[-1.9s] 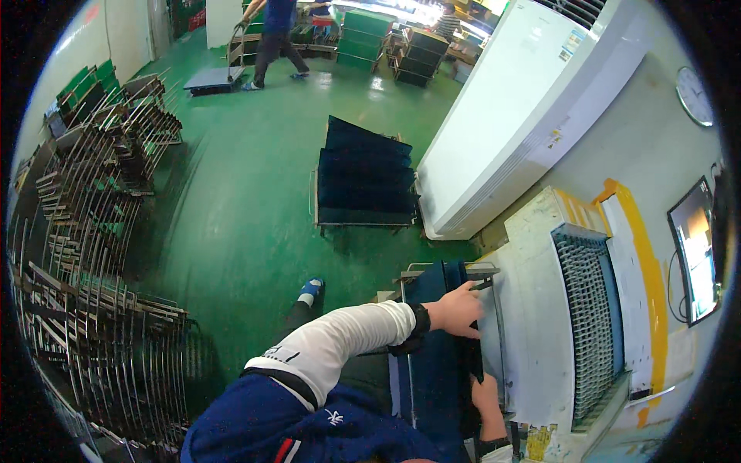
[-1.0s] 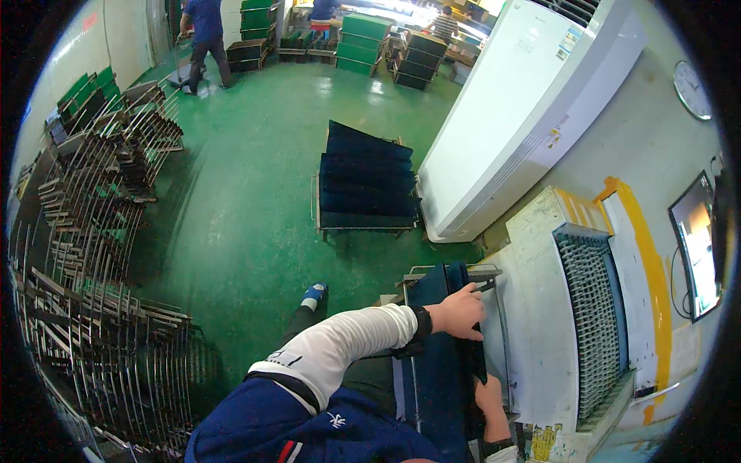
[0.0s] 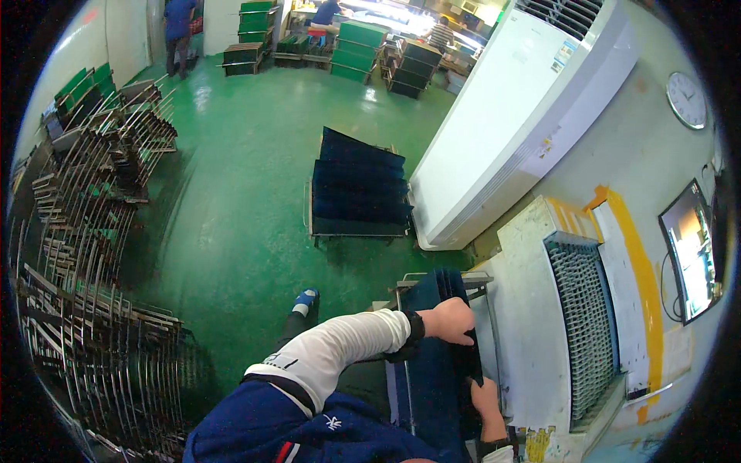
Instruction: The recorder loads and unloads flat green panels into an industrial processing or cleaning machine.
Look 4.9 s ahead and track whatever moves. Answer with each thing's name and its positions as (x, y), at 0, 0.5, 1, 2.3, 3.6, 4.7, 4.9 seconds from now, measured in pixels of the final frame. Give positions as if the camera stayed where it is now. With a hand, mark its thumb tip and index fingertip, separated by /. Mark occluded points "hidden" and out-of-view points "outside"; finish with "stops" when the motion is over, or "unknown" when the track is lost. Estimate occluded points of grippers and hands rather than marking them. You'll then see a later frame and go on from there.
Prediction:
blue-green flat panel: (471, 357) (470, 358) (470, 357) (470, 358) (469, 361) (632, 314) (617, 312)
right hand: (470, 381)/(472, 381) (470, 381)/(472, 381) (469, 382)/(470, 381) (468, 384)/(470, 381) (468, 381)/(473, 382) (631, 370)/(629, 368) (607, 345)/(607, 345)

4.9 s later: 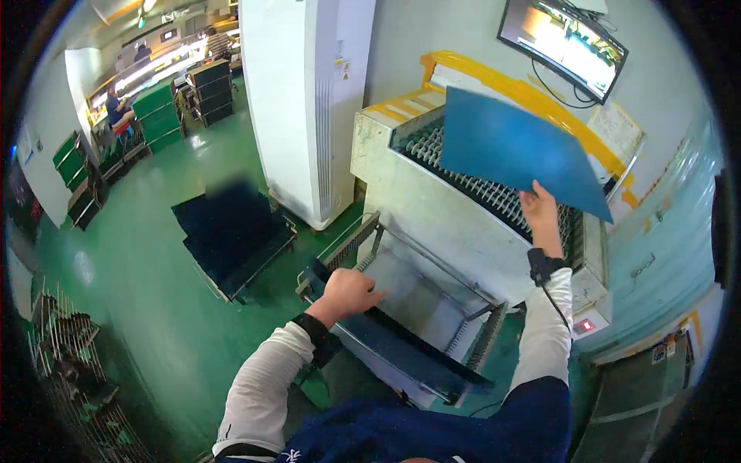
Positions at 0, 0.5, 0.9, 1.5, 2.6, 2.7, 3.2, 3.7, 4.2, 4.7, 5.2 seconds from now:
blue-green flat panel: (518, 147) (505, 166) (507, 162) (508, 151) stops
blue-green flat panel: hidden hidden hidden hidden (369, 327) (370, 327) (374, 326) (387, 287) (504, 169) (489, 202) (505, 191)
left hand: (382, 294)/(364, 293) (381, 293)/(361, 294) (381, 293)/(365, 292) (387, 288)/(371, 286) (392, 299)/(379, 277) (393, 296)/(381, 273) (386, 309)/(370, 307) (383, 308)/(367, 309) (387, 302)/(373, 300) (398, 300)/(382, 298) (397, 296)/(382, 294)
right hand: (535, 181)/(535, 180) (509, 179)/(501, 183) (492, 185)/(504, 181) (485, 183)/(495, 174) (417, 316)/(424, 316) (421, 314)/(428, 313) (420, 320)/(426, 314) (484, 273)/(485, 258) (557, 211)/(556, 203) (488, 239)/(481, 241) (485, 220)/(475, 222)

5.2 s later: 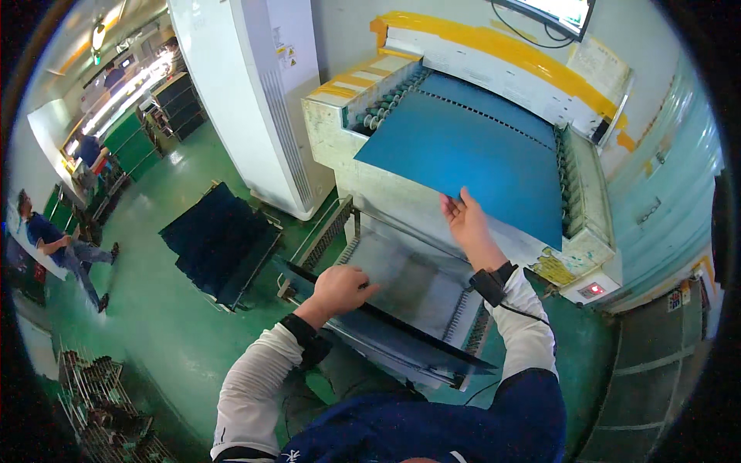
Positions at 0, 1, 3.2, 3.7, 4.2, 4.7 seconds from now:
blue-green flat panel: (472, 156) (456, 156) (353, 219) stops
left hand: (376, 288)/(361, 288) (381, 287)/(367, 287) (388, 309)/(369, 295) stops
right hand: (463, 187)/(454, 191) (474, 176)/(457, 181) (411, 315)/(418, 313) (418, 319)/(419, 312) (418, 318)/(420, 313) (422, 315)/(426, 313)

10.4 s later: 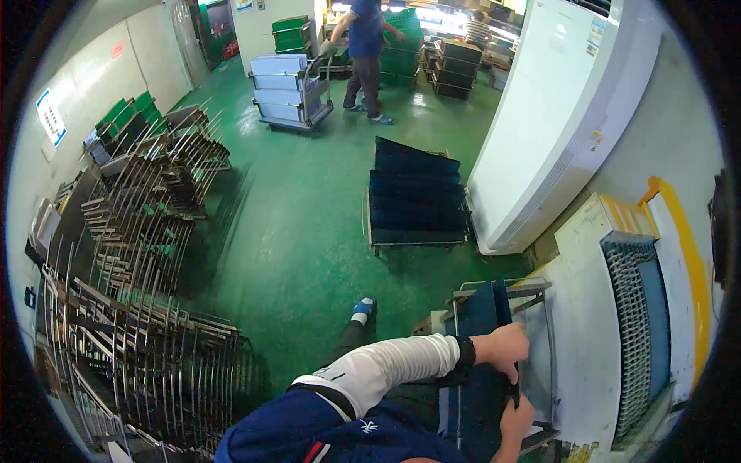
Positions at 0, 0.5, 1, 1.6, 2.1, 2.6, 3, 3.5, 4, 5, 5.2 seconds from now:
left hand: (507, 382)/(513, 359) (507, 383)/(513, 358) (507, 383)/(514, 358) (507, 382)/(513, 358) (507, 382)/(513, 358) (507, 383)/(513, 359) (507, 383)/(514, 358) (507, 383)/(513, 359) (507, 383)/(513, 359) (503, 397)/(511, 379) (495, 398)/(500, 380)

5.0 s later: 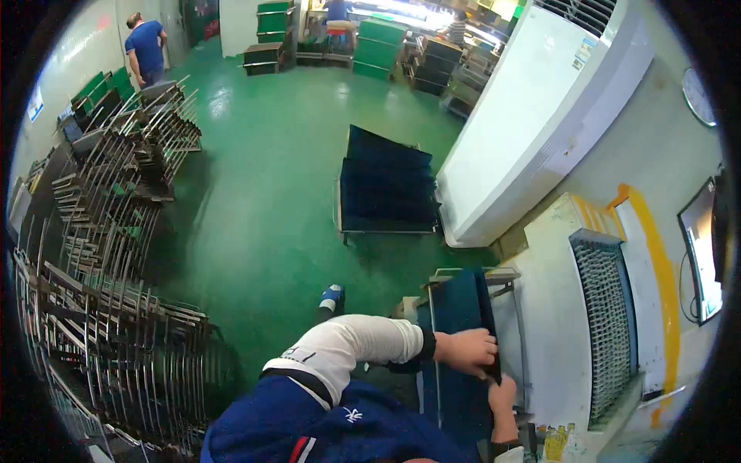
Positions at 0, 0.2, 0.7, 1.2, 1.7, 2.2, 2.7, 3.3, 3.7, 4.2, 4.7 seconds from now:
blue-green flat panel: (490, 357) (482, 353) (539, 332) (636, 309) (629, 313) (630, 321) (629, 318) (620, 317) stops
blue-green flat panel: (457, 359) (457, 360) (463, 371) (464, 368) (461, 372) (466, 373) (465, 377) (463, 360) (461, 356) (454, 353) (454, 355)
left hand: (481, 378)/(487, 360) (473, 378)/(477, 362) (473, 378)/(476, 363) (469, 380)/(471, 362) (467, 379)/(470, 362) (469, 377)/(476, 361) (473, 375)/(476, 359) (479, 377)/(480, 359) (480, 376)/(482, 359) (475, 379)/(478, 362) (477, 380)/(477, 364)
right hand: (490, 376)/(492, 377) (487, 378)/(491, 376) (580, 383)/(582, 375) (633, 364)/(635, 361) (602, 334)/(601, 333) (605, 329)/(603, 330) (595, 333)/(604, 332) (598, 334)/(606, 333) (545, 337)/(550, 325) (467, 380)/(472, 378) (470, 380)/(475, 380)

